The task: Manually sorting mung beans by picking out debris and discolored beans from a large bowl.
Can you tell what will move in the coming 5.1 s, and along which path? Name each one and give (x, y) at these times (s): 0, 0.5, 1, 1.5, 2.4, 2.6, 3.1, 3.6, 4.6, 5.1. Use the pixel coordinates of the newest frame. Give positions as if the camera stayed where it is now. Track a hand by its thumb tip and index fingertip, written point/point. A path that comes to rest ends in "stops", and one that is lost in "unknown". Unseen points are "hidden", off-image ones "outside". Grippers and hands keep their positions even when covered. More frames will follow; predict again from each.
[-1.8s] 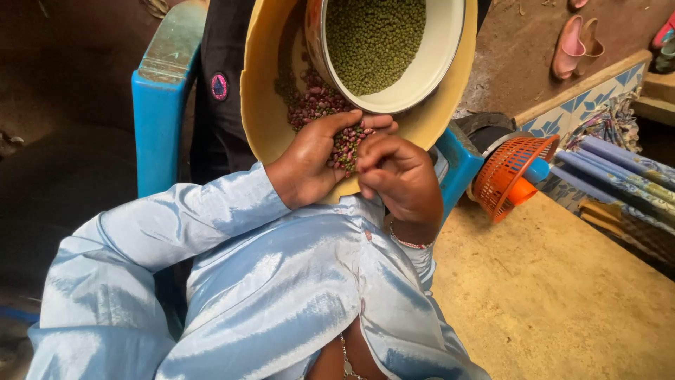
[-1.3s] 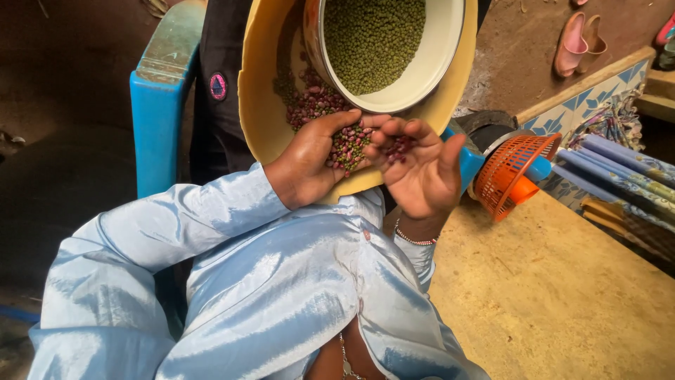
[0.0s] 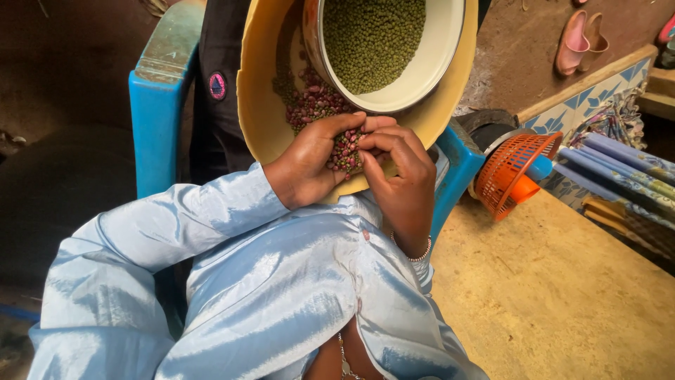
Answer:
left hand: (360, 107)/(370, 122) (360, 110)/(367, 125) (363, 110)/(361, 131) (358, 112)/(384, 124) (354, 111)/(364, 123) (355, 110)/(361, 125) (366, 106)/(375, 125) (362, 110)/(393, 120) (356, 108)/(388, 116) (355, 108)/(386, 112)
right hand: (359, 148)/(362, 141) (355, 141)/(357, 124) (342, 146)/(346, 138) (370, 157)/(378, 148) (355, 140)/(365, 120) (362, 141)/(357, 127) (341, 154)/(349, 142) (345, 158)/(347, 151) (369, 168)/(376, 146) (354, 155)/(366, 150)

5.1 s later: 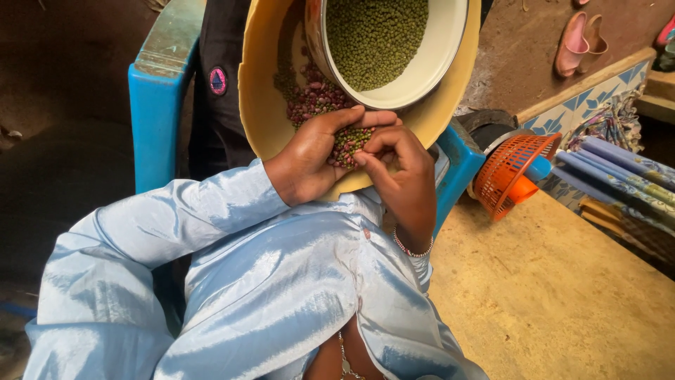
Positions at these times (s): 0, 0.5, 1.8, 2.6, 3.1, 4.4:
left hand: (356, 106)/(387, 110) (356, 109)/(370, 122) (356, 108)/(388, 114) (360, 101)/(369, 118) (364, 101)/(384, 113) (352, 104)/(384, 108)
right hand: (354, 153)/(367, 148) (334, 150)/(345, 131) (393, 171)/(398, 156) (340, 142)/(351, 133) (364, 145)/(368, 137) (359, 152)/(358, 144)

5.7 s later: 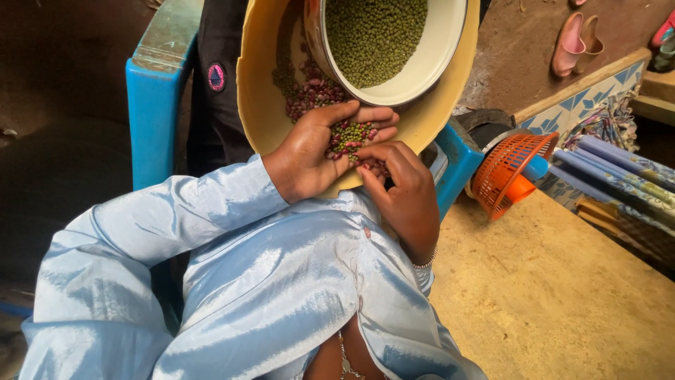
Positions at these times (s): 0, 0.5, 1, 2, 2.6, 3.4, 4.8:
right hand: (358, 166)/(358, 150) (362, 165)/(360, 162) (390, 147)/(392, 131) (357, 152)/(360, 144) (402, 134)/(405, 128) (369, 148)/(370, 140) (327, 159)/(333, 139)

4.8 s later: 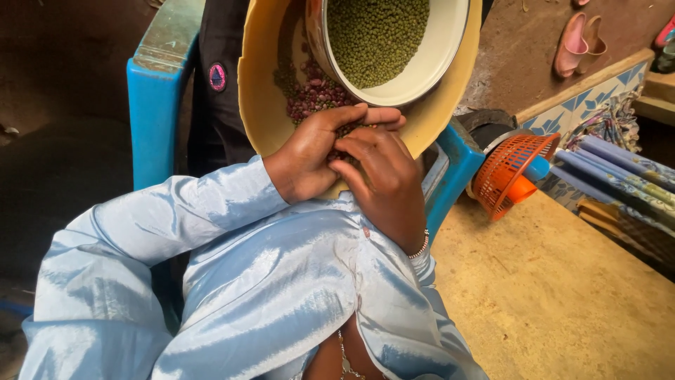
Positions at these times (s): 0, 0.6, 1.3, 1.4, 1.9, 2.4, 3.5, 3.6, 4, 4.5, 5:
handful of mixed green and red beans: (344, 133) (351, 126) (347, 135) (350, 135) (344, 145) (358, 138) (359, 144) (361, 144) (355, 144) (355, 146) (349, 144)
small bunch of red beans: hidden hidden hidden hidden (389, 148) hidden (409, 141) (410, 139) (415, 128) (402, 137) (398, 135)
left hand: (356, 106)/(390, 109) (355, 106)/(390, 111) (353, 103)/(390, 109) (353, 103)/(390, 109) (357, 109)/(382, 121) (367, 98)/(400, 108) (371, 110)/(390, 118) (377, 109)/(401, 119) (361, 111)/(385, 116) (361, 109)/(394, 115) (357, 109)/(388, 118)
right hand: (329, 159)/(336, 139) (330, 154)/(331, 142) (355, 150)/(353, 138) (361, 158)/(361, 146) (396, 154)/(385, 127) (407, 139)/(391, 130) (418, 144)/(411, 120) (419, 143)/(417, 121) (434, 139)/(426, 102) (407, 147)/(411, 122) (411, 141)/(412, 113)

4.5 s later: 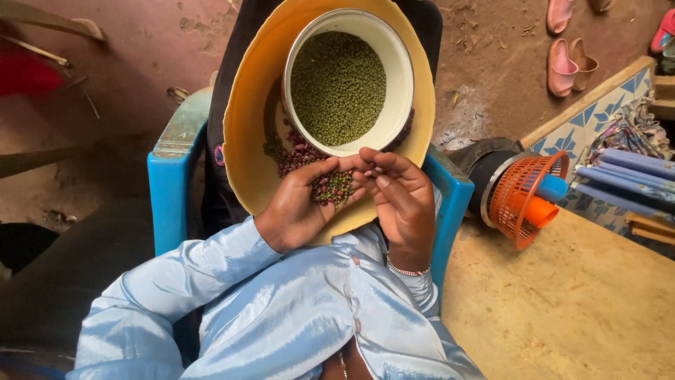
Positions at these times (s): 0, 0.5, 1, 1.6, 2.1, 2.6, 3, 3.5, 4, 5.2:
handful of mixed green and red beans: (333, 187) (329, 186) (327, 186) (325, 186) (327, 185) (319, 186) (322, 187) (315, 193) (328, 187) (312, 184)
left hand: (331, 155)/(363, 154) (329, 156)/(360, 158) (326, 159)/(358, 158) (325, 158)/(358, 159) (325, 157)/(361, 156) (326, 143)/(356, 147) (325, 148)/(341, 161) (324, 155)/(340, 174) (328, 155)/(365, 156) (324, 142)/(332, 155)
right hand: (382, 179)/(380, 158) (383, 174)/(377, 151) (421, 150)/(429, 136) (411, 134)/(410, 124) (414, 132)/(421, 125) (312, 189)/(317, 173) (302, 183)/(313, 169) (311, 181)/(313, 175) (363, 207)/(365, 195) (320, 185)/(327, 180)

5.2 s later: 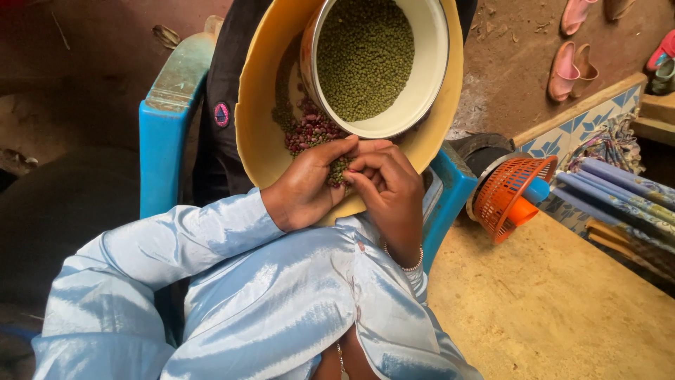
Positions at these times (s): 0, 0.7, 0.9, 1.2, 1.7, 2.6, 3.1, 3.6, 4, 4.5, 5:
left hand: (360, 127)/(367, 143) (353, 141)/(363, 153) (358, 136)/(368, 147) (363, 131)/(370, 144) (354, 138)/(385, 143) (354, 143)/(387, 148) (355, 142)/(393, 152) (355, 142)/(392, 151) (354, 143)/(391, 149) stops
right hand: (342, 171)/(350, 167) (343, 160)/(347, 157) (359, 167)/(365, 169) (348, 174)/(356, 162) (369, 179)/(375, 174) (349, 199)/(352, 182) (343, 196)/(344, 183) (343, 193)/(344, 185) (347, 210)/(348, 206) (367, 200)/(360, 191) (363, 199)/(356, 189)

